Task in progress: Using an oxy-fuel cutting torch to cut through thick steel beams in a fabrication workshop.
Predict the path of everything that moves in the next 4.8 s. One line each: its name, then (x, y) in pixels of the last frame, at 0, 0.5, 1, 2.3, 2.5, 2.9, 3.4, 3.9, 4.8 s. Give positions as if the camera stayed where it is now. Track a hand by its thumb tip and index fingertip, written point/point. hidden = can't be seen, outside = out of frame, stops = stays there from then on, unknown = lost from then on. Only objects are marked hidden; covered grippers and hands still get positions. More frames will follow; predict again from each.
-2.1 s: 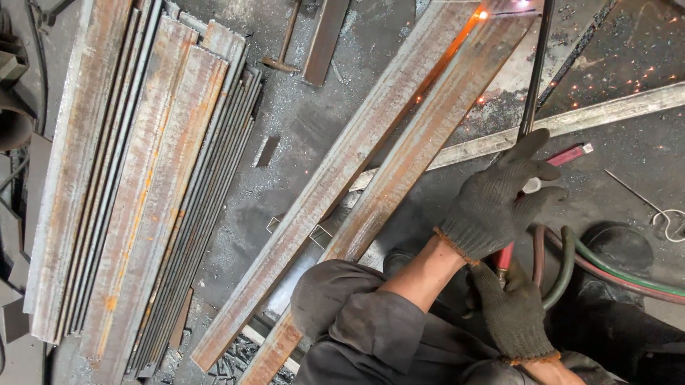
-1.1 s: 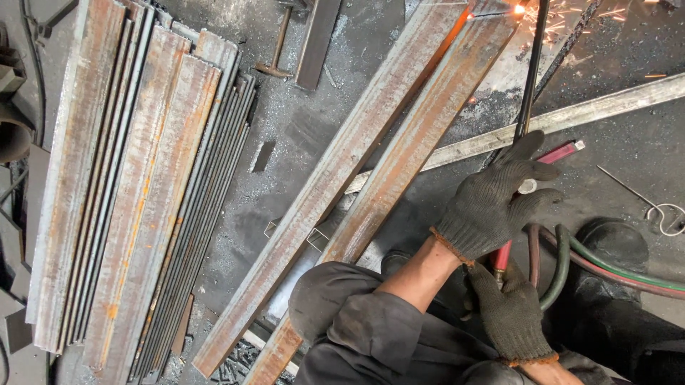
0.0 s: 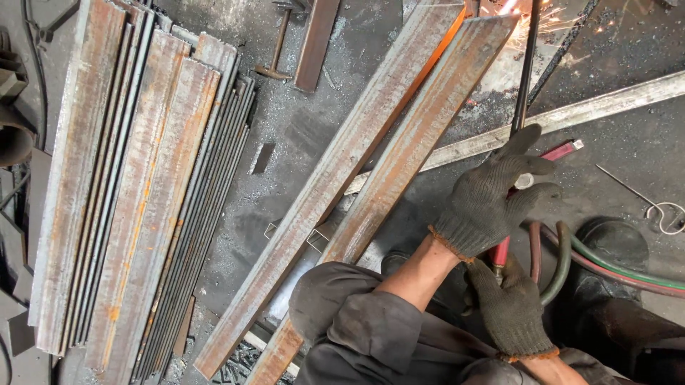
oxy-fuel cutting torch with red handle: (514, 155) (499, 148) (488, 147) (475, 147) stops
left hand: (536, 194)/(543, 171) (530, 180)/(516, 146) (512, 178)/(506, 146) (501, 174)/(491, 154) (493, 175)/(487, 155) (489, 176)/(486, 154) (496, 180)/(487, 153) (501, 177)/(491, 151) (491, 181)/(477, 164)
right hand: (470, 261)/(472, 269) (464, 257)/(469, 259) (457, 255)/(464, 251) (442, 253)/(446, 242) (440, 253)/(448, 242) (443, 252)/(449, 245) (443, 252)/(447, 247) (443, 254)/(451, 247) (447, 250)/(454, 244)

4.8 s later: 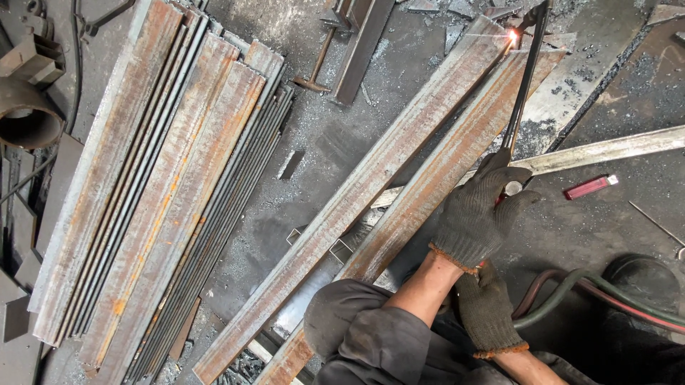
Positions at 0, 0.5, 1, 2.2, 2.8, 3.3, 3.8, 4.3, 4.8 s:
left hand: (519, 202)/(505, 185) (525, 199)/(514, 176) (528, 199)/(516, 180) (539, 196)/(515, 178) (535, 204)/(518, 177) (533, 202)/(517, 173) (532, 199)/(515, 176) (529, 198)/(511, 177) (526, 199)/(513, 175)

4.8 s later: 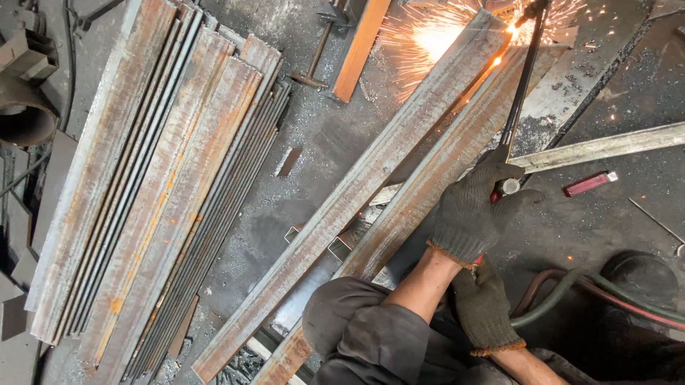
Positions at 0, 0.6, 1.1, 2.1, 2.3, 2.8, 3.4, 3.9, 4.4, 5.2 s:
left hand: (527, 198)/(515, 172) (525, 197)/(510, 170) (524, 197)/(509, 169) (524, 196)/(507, 172) (526, 195)/(505, 174) (524, 196)/(504, 169) (529, 197)/(504, 172) (524, 195)/(500, 170) stops

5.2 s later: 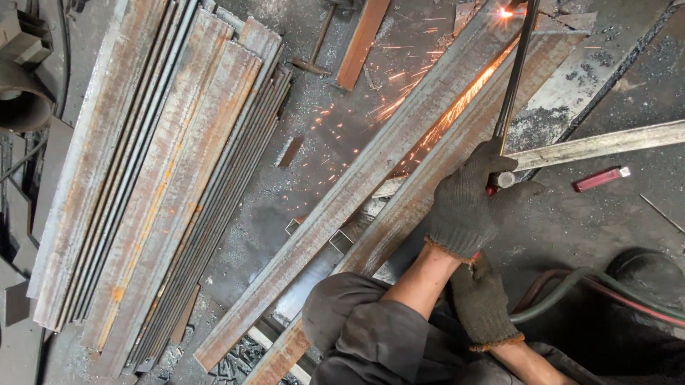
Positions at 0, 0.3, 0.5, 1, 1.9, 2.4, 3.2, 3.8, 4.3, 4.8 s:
oxy-fuel cutting torch with red handle: (497, 158) (496, 158) (495, 157) (494, 157) (491, 158) (489, 158) (487, 158) (483, 157) stops
left hand: (525, 190)/(505, 163) (528, 191)/(505, 163) (530, 191)/(508, 165) (527, 187)/(505, 164) (532, 194)/(504, 168) (528, 190)/(500, 165) (525, 189)/(495, 165) stops

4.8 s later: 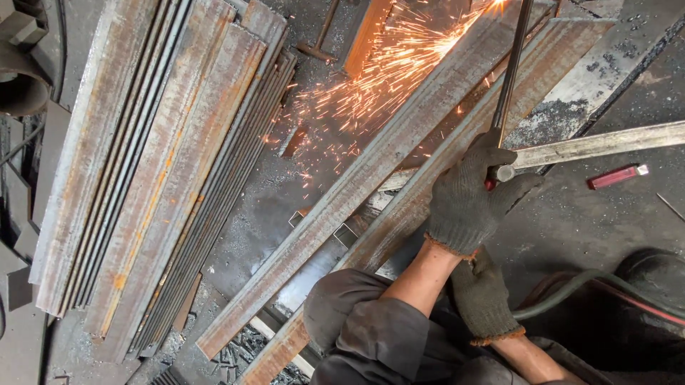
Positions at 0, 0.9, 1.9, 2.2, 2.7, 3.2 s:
oxy-fuel cutting torch with red handle: (495, 152) (495, 150) (549, 174) (531, 189) (521, 204) (516, 211)
rusty steel angle beam: (415, 196) (415, 196) (415, 196) (404, 206) (405, 201) (398, 192)
left hand: (538, 189)/(507, 160) (529, 184)/(505, 162) (556, 181)/(553, 149) (450, 170)/(411, 142) (442, 176)/(410, 163) (418, 194)/(414, 189)
right hand: (455, 259)/(460, 255) (456, 256)/(460, 251) (493, 280)/(484, 263) (516, 318)/(521, 286) (518, 347)/(527, 297) (524, 353)/(541, 311)

